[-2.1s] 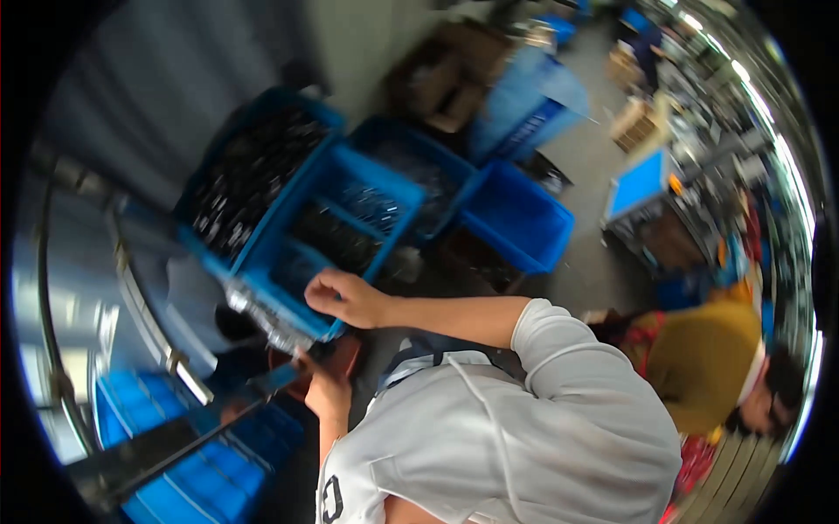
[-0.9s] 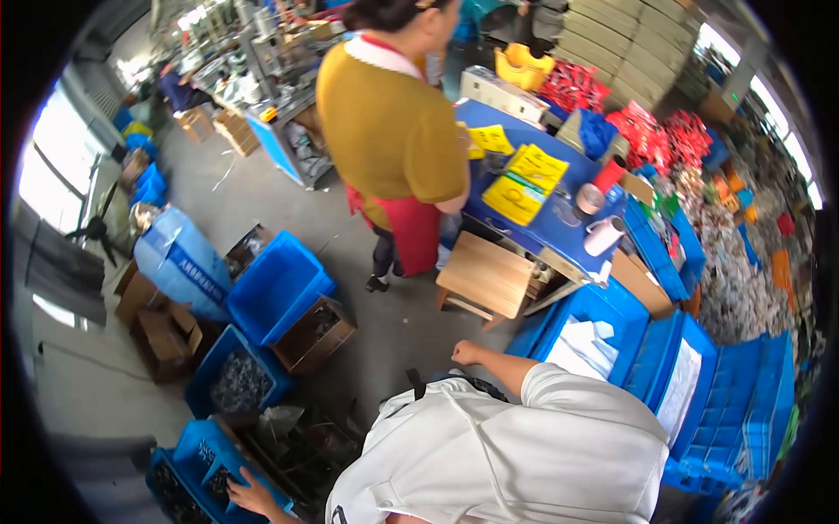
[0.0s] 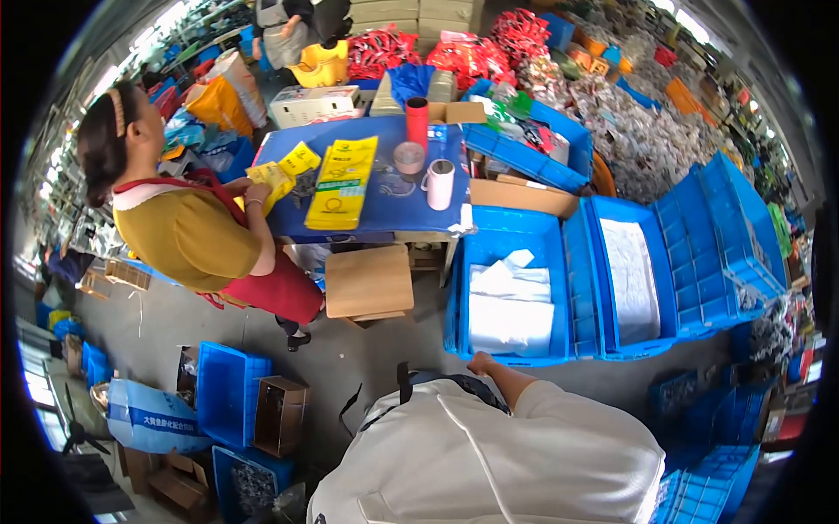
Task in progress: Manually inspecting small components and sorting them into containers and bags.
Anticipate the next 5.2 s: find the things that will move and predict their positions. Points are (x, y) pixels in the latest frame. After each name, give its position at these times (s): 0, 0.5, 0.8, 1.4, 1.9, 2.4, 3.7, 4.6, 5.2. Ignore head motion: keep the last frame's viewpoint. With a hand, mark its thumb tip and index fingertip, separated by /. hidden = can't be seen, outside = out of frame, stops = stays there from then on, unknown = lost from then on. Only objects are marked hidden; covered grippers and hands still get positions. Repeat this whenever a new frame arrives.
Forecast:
left hand: outside outside (183, 468)/(170, 465) (176, 402)/(166, 393) (176, 404)/(167, 395) (196, 431)/(187, 422) unknown
right hand: (470, 367)/(475, 371) (452, 364)/(455, 363) (434, 356)/(433, 357) (480, 382)/(479, 378) (446, 366)/(446, 366) (448, 372)/(449, 370) (447, 365)/(452, 365) (439, 365)/(442, 365) (458, 375)/(460, 377)

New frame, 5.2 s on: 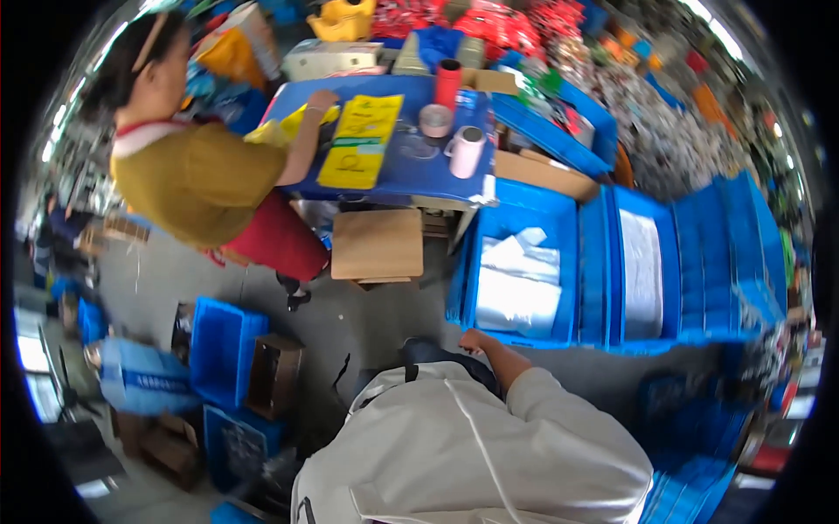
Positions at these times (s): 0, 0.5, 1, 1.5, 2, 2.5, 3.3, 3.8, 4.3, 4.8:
left hand: (265, 519)/(247, 512) outside outside unknown
right hand: (462, 348)/(463, 350) (453, 332)/(460, 336) (451, 333)/(456, 335) (445, 332)/(452, 334) (446, 331)/(453, 336) (452, 329)/(457, 332) (444, 327)/(451, 328) (458, 331)/(464, 334) (451, 334)/(456, 332) (449, 333)/(454, 332)

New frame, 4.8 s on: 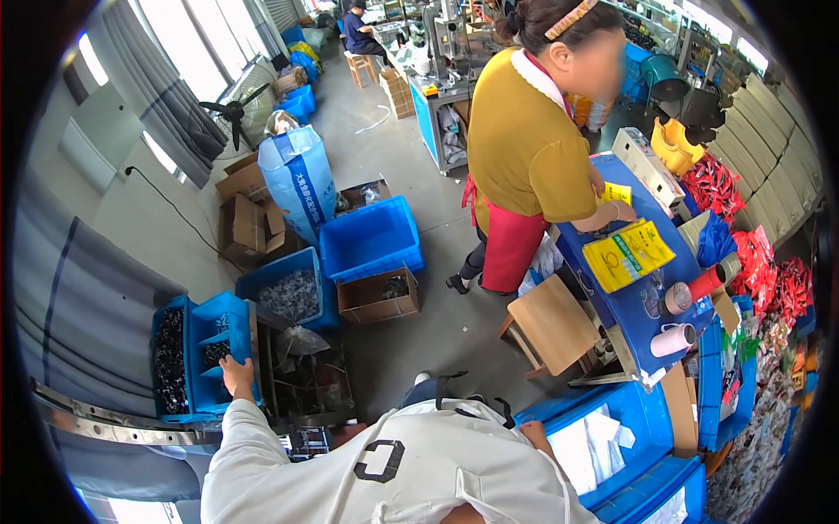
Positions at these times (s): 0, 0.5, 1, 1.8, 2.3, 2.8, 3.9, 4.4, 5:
left hand: (246, 360)/(230, 358) (246, 360)/(230, 359) (247, 360)/(229, 356) (246, 362)/(229, 354) (244, 362)/(228, 356) (222, 383)/(221, 390) (240, 406)/(237, 405) (261, 391)/(261, 393) (252, 392)/(250, 397)
right hand: (517, 426)/(520, 429) (519, 426)/(520, 430) (521, 424)/(521, 429) (523, 425)/(523, 431) (525, 426)/(525, 432) (527, 424)/(528, 427) (493, 389)/(496, 394) (431, 326)/(432, 329) (231, 308)/(223, 311)

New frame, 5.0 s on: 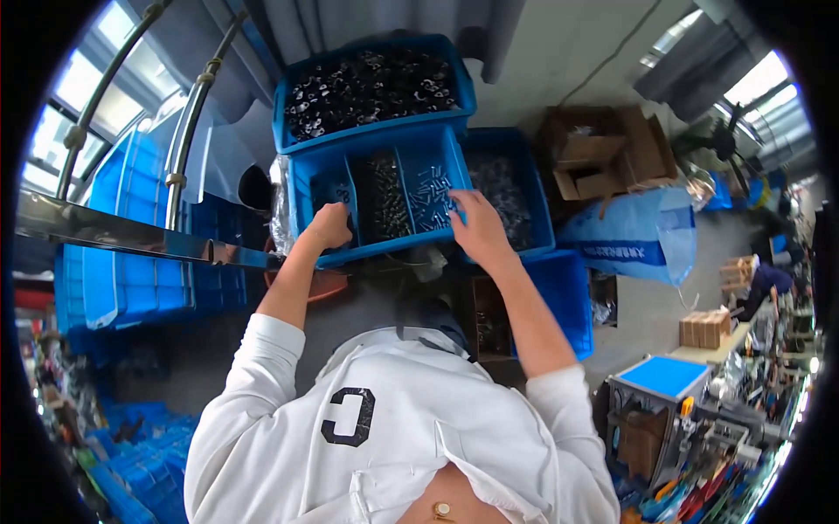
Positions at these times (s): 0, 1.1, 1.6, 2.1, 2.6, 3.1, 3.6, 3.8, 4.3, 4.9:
handful of screws and small black metal parts: hidden (458, 176) (449, 167) (442, 169) (435, 171) (436, 187) hidden hidden hidden hidden
left hand: (345, 231)/(340, 225) (391, 201)/(389, 202) (388, 208)/(388, 208) (386, 202)/(385, 195) (403, 183)/(401, 172) (395, 204)/(399, 187) (300, 283)/(286, 254) (299, 287)/(287, 257) (348, 204)/(351, 191) (344, 185)/(343, 186)
right hand: (459, 214)/(455, 197) (451, 165)/(442, 171) (438, 148)/(435, 159) (440, 63)/(455, 64) (434, 154)/(423, 160) (435, 167)/(421, 173) (254, 149)/(261, 165) (250, 124)/(252, 130) (446, 223)/(436, 193) (438, 187)/(437, 189)

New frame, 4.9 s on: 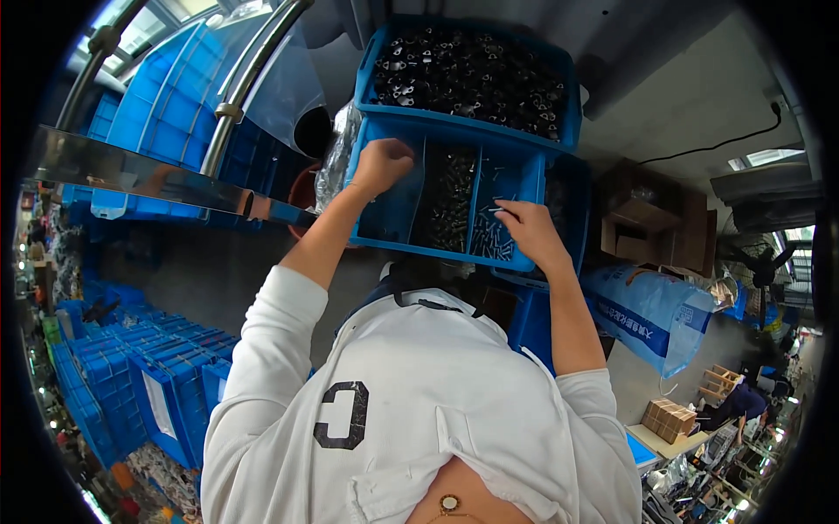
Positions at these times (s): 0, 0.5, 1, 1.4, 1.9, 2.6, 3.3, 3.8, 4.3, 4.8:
handful of screws and small black metal parts: (497, 210) (500, 210) (521, 163) (537, 127) hidden hidden hidden hidden hidden hidden
handful of screws and small black metal parts: hidden hidden hidden hidden hidden hidden hidden (496, 214) (505, 207) (514, 200)
left hand: (405, 165)/(404, 164) (401, 196)/(403, 189) (413, 165)/(415, 164) (442, 166)/(440, 159) (512, 200)/(513, 193) (322, 248)/(323, 216) (404, 178)/(408, 170) (402, 156)/(403, 152) (396, 174)/(392, 174) (417, 153)/(421, 158)
right hand: (503, 211)/(500, 211) (511, 211)/(502, 214) (514, 81)/(521, 83) (540, 123)/(534, 131) (529, 177)/(512, 169) (304, 101)/(308, 106) (492, 239)/(493, 207) (495, 221)/(492, 209) (520, 180)/(515, 193) (513, 86)/(522, 82)

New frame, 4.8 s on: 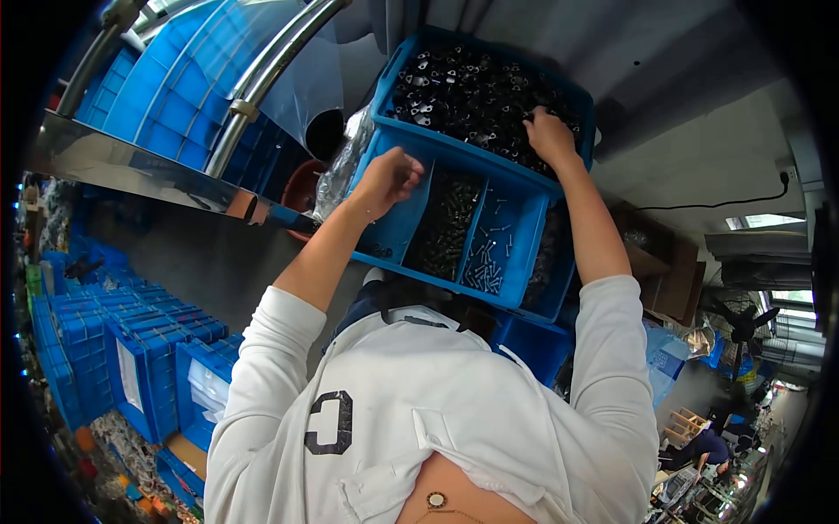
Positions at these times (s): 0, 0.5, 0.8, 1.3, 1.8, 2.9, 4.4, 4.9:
handful of screws and small black metal parts: (510, 236) (521, 230) (511, 246) (433, 172) hidden hidden hidden hidden
handful of screws and small black metal parts: hidden hidden hidden hidden hidden (495, 247) (480, 130) (518, 228)
left hand: (422, 174)/(424, 180) (448, 182)/(445, 179) (501, 229)/(503, 220) (360, 250)/(363, 235) (318, 264)/(316, 220) (407, 177)/(412, 169) (438, 213)/(439, 206) (442, 213)/(446, 204)
right hand: (527, 121)/(537, 118) (537, 211)/(516, 210) (528, 226)/(510, 217) (435, 150)/(417, 154) (376, 85)/(371, 93) (491, 255)/(492, 246) (486, 131)/(481, 122) (531, 212)/(519, 209)

